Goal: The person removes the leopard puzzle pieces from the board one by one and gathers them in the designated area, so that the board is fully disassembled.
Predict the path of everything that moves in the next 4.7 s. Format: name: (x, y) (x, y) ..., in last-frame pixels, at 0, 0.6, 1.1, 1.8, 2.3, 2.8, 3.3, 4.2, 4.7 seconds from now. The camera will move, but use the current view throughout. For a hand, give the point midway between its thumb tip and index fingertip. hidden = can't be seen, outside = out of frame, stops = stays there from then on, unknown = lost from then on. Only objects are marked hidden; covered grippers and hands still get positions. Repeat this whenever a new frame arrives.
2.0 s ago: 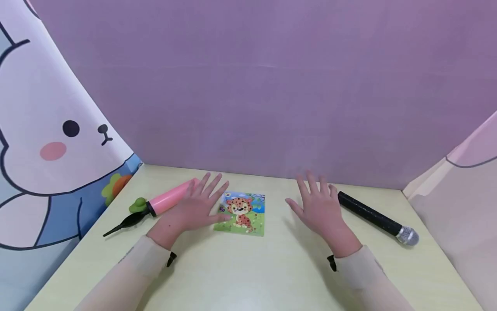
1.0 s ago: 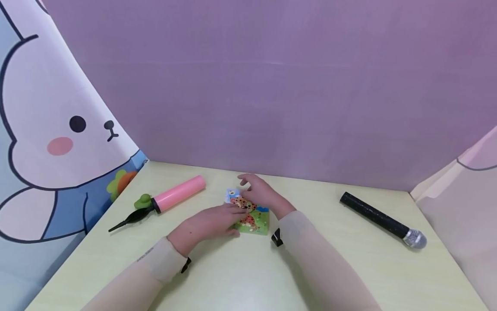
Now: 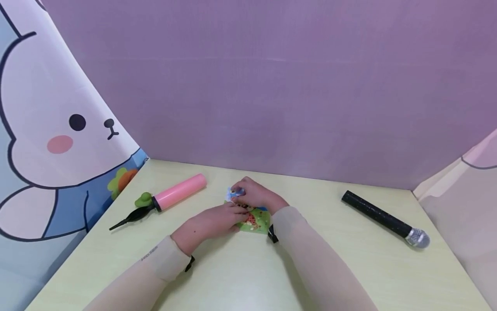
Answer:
blue corner puzzle piece with leopard ear: (234, 193) (233, 193) (234, 194) (234, 194) (234, 193) (234, 192) (234, 193) (285, 192) (286, 201)
right hand: (230, 195) (230, 196) (230, 196) (230, 195) (229, 194) (229, 194) (228, 192) (279, 188) (282, 198)

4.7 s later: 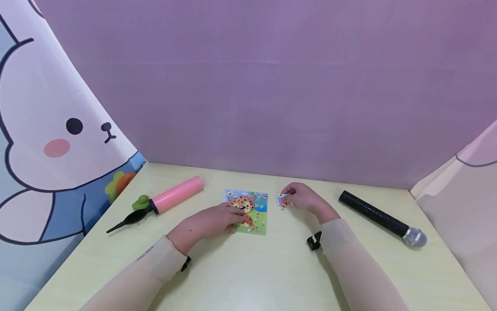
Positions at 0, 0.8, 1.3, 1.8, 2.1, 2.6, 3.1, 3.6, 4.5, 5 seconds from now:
right hand: (281, 198) (281, 195) (274, 183) (255, 185) (245, 189) (239, 197) stops

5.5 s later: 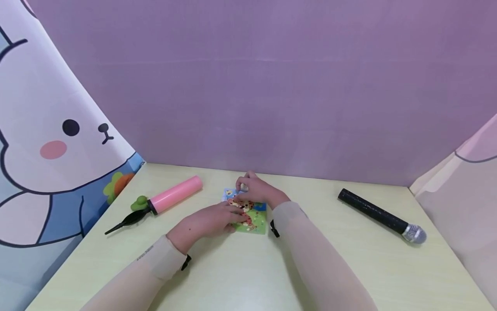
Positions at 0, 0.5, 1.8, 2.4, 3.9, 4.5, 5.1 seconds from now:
puzzle piece with spotted leopard forehead: (242, 194) (243, 192) (249, 190) (263, 188) (299, 203) stops
right hand: (234, 196) (235, 195) (242, 188) (259, 185) (294, 199) (295, 200) (293, 204)

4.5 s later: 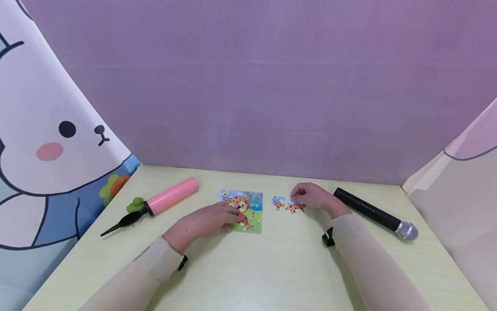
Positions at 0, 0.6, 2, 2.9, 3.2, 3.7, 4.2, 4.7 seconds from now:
right hand: (291, 199) (289, 204) (256, 182) (249, 201) stops

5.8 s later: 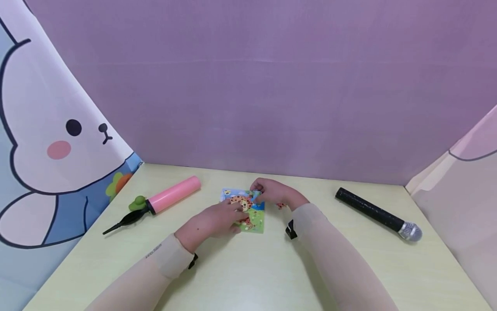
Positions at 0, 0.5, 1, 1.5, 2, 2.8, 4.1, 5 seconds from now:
blue-green corner puzzle piece: (256, 195) (259, 190) (283, 187) (303, 187) (312, 194) (316, 199) stops
left hand: (243, 224) (243, 224) (243, 224) (245, 220) (246, 219) (246, 219) (239, 212) (227, 205)
right hand: (250, 197) (256, 189) (280, 184) (300, 183) (309, 189) (311, 195) (290, 187) (230, 194)

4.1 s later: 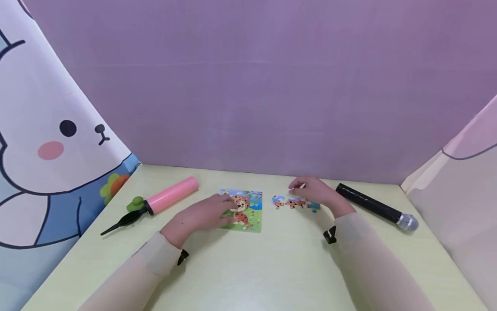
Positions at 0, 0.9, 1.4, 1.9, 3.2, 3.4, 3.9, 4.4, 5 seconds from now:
green puzzle piece with leopard cheek: hidden (225, 208) (224, 207) (225, 207) (225, 203) (225, 202) (225, 200) (229, 196) (257, 180)
left hand: (234, 216) (222, 208) stops
right hand: (288, 190) (225, 197) (223, 206) (223, 207) (224, 205) (225, 204) (225, 201) (226, 196) (254, 179)

